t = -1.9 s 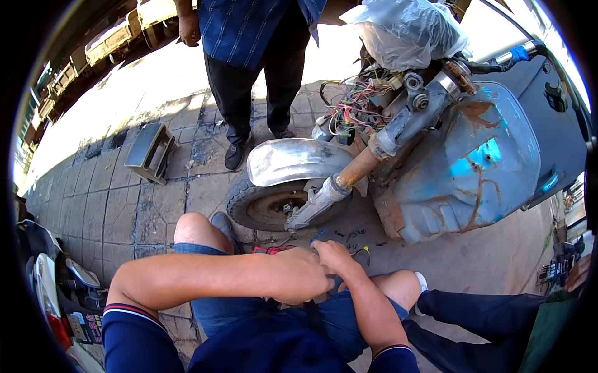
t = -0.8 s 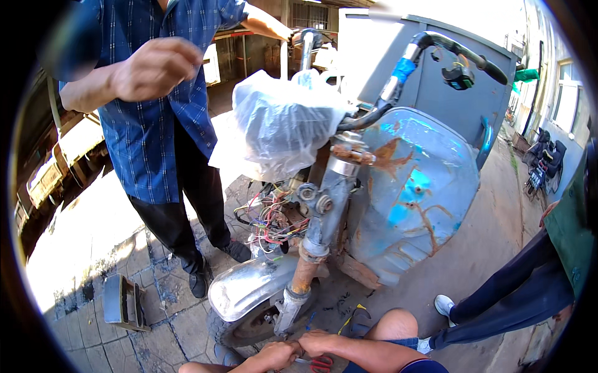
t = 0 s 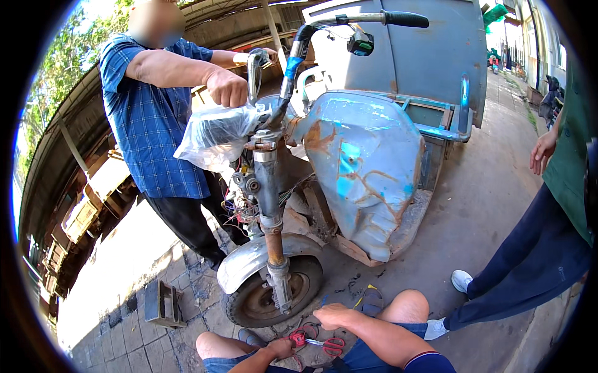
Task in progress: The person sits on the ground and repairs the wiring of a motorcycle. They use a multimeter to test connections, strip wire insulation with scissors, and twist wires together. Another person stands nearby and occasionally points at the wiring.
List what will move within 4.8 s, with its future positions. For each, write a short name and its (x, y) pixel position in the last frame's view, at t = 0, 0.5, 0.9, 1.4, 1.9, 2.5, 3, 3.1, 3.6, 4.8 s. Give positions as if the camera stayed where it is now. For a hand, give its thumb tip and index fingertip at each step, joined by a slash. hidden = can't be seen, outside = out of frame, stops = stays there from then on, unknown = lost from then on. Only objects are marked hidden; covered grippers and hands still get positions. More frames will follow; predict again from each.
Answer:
pink wire with green tip: hidden hidden hidden hidden hidden (246, 237) (245, 238) (245, 238) (224, 235) (224, 235)
left hand: (294, 354)/(293, 349) (296, 357)/(296, 353) (298, 354)/(297, 351) (283, 313)/(285, 306) (225, 261)/(221, 251) (237, 246)/(227, 227) (244, 256)/(244, 247) (245, 256)/(245, 246) (241, 254)/(234, 242) (263, 216)/(261, 206)
right hand: (325, 323)/(322, 319) (325, 325)/(322, 320) (329, 324)/(326, 322) (327, 329)/(325, 323) (326, 332)/(326, 324) (308, 336)/(307, 331) (302, 337)/(302, 332) (304, 337)/(303, 333) (306, 336)/(304, 334) (296, 333)/(294, 327)

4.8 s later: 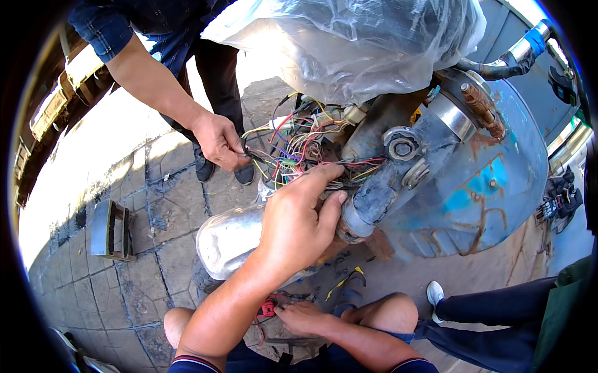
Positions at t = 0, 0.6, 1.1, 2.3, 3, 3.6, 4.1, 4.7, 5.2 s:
left hand: (337, 196)/(335, 175) (312, 215)/(315, 202) (310, 225)/(308, 219) (314, 245)/(319, 226) (314, 246)/(319, 225) (314, 250)/(318, 226) (321, 263)/(319, 224) (321, 258)/(319, 221) (312, 267)/(311, 234)

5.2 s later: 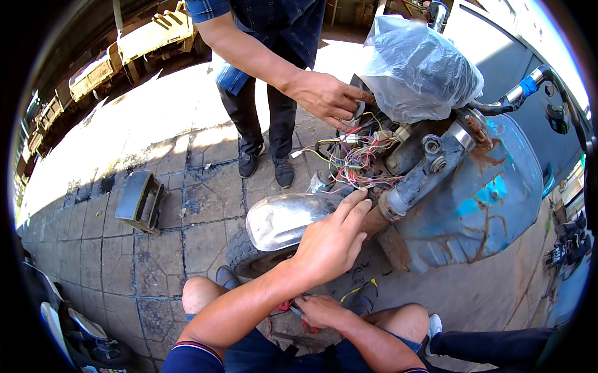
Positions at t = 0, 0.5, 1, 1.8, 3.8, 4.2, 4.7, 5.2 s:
green, white and black wires with plug: hidden (359, 109) (359, 109) (359, 109) (359, 109) (359, 109) (369, 115) (372, 115)
left hand: (360, 237)/(365, 209) (304, 308)/(308, 302) (303, 309)/(306, 304) (303, 309)/(306, 303) (303, 309)/(306, 304) (299, 240)/(312, 232) (363, 117)/(370, 109) (365, 119)/(373, 113)
right hand: (306, 314)/(304, 304) (316, 325)/(312, 322) (302, 324)/(301, 320) (304, 324)/(304, 321) (304, 323)/(303, 321) (294, 318)/(290, 314) (293, 308)/(287, 303) (295, 309)/(291, 303)

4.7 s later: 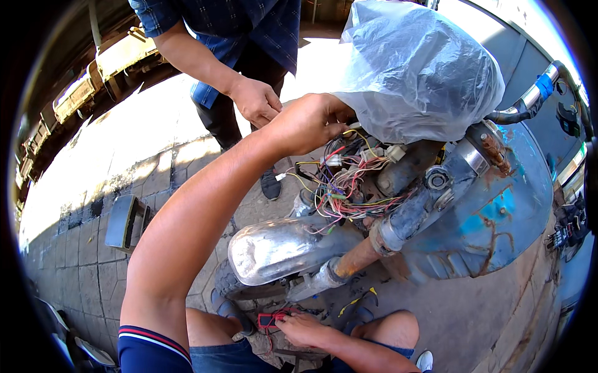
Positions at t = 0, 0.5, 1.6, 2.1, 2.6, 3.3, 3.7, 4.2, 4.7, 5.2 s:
yellow and black wires with white connector: (292, 174) (292, 174) (292, 174) (292, 174) (292, 174) (292, 174) (292, 174) (262, 197) (357, 273) (358, 276)
green, white and black wires with plug: (350, 127) (355, 126) (346, 121) (346, 121) (341, 116) (297, 109) (306, 109) (309, 114) (298, 113) (295, 115)
left hand: (344, 130)/(352, 118) (347, 130)/(357, 122) (343, 125)/(351, 119) (345, 124)/(343, 126) (345, 114)/(338, 115) (336, 67)/(339, 64) (330, 107)/(325, 98) (334, 101)/(330, 92) (318, 86)/(320, 73) (316, 93)/(317, 88)
right hand: (289, 331)/(283, 326) (292, 332)/(287, 326) (293, 329)/(288, 324) (293, 330)/(287, 324) (293, 334)/(286, 323) (293, 332)/(288, 323) (285, 328)/(280, 316) (253, 205)/(251, 201) (361, 292)/(335, 292) (359, 293)/(333, 294)

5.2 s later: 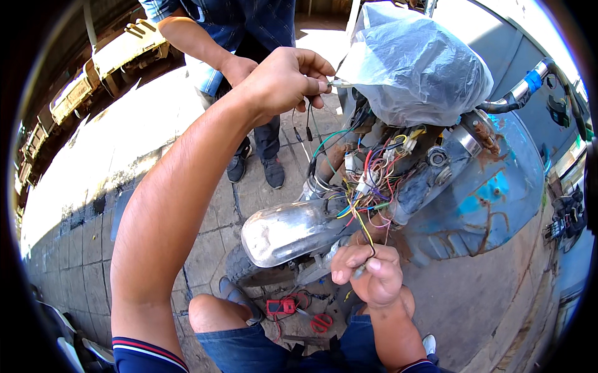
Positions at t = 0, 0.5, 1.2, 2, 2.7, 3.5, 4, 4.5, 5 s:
yellow and black wires with white connector: (371, 246) (382, 240) (396, 251) (380, 260) (380, 256) (382, 253) (387, 253) (388, 254) (385, 259)
green, white and black wires with plug: (310, 104) (318, 86) (322, 77) (310, 122) (311, 131) (314, 82) (321, 69) (319, 71) (321, 127)
left hand: (328, 85)/(328, 80) (329, 56)/(334, 48) (327, 47)/(333, 40) (330, 117)/(324, 101) (317, 133)/(322, 120) (319, 70)/(320, 72) (325, 53)/(327, 56) (322, 54)/(323, 56) (330, 131)/(326, 126)
right hand: (372, 263)/(349, 265) (388, 258)/(365, 259) (400, 273)/(377, 274) (376, 280)/(358, 275) (379, 279)/(358, 276) (382, 274)/(360, 272) (385, 274)/(364, 271) (385, 274)/(365, 271) (384, 279)/(362, 277)

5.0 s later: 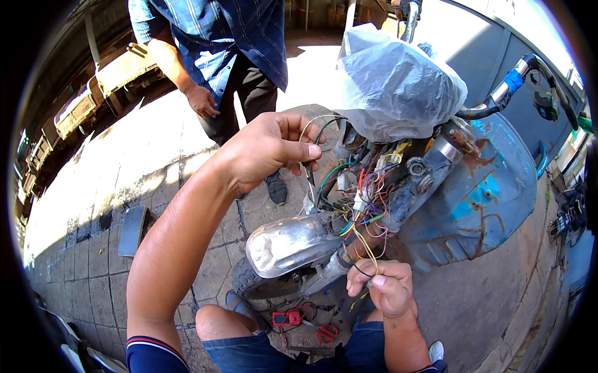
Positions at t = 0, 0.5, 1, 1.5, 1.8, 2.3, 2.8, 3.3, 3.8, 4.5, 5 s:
yellow and black wires with white connector: (373, 262) (372, 262) (379, 258) (354, 259) (341, 268) (348, 268) (350, 267) (351, 265) (395, 267) stops
green, white and black wires with plug: (312, 146) (302, 130) (309, 93) (311, 155) (297, 139) (301, 149) (299, 158) (293, 157) (286, 145) (314, 177) (310, 182)
left hand: (320, 150)/(317, 146) (317, 119)/(310, 125) (317, 76)/(315, 85) (322, 161)/(316, 162) (309, 139)/(303, 144) (297, 157)/(306, 143) (299, 171)/(302, 155) (291, 160)/(292, 151) (280, 142)/(284, 133) (303, 213)/(302, 210) (321, 197)/(318, 203)
right hand: (376, 283)/(356, 282) (376, 282)/(356, 282) (381, 279)/(359, 277) (357, 274)/(341, 270) (345, 284)/(331, 275) (348, 285)/(335, 279) (350, 285)/(337, 279) (350, 283)/(340, 277) (404, 280)/(387, 282) (405, 290)/(391, 290) (403, 287)/(389, 287)

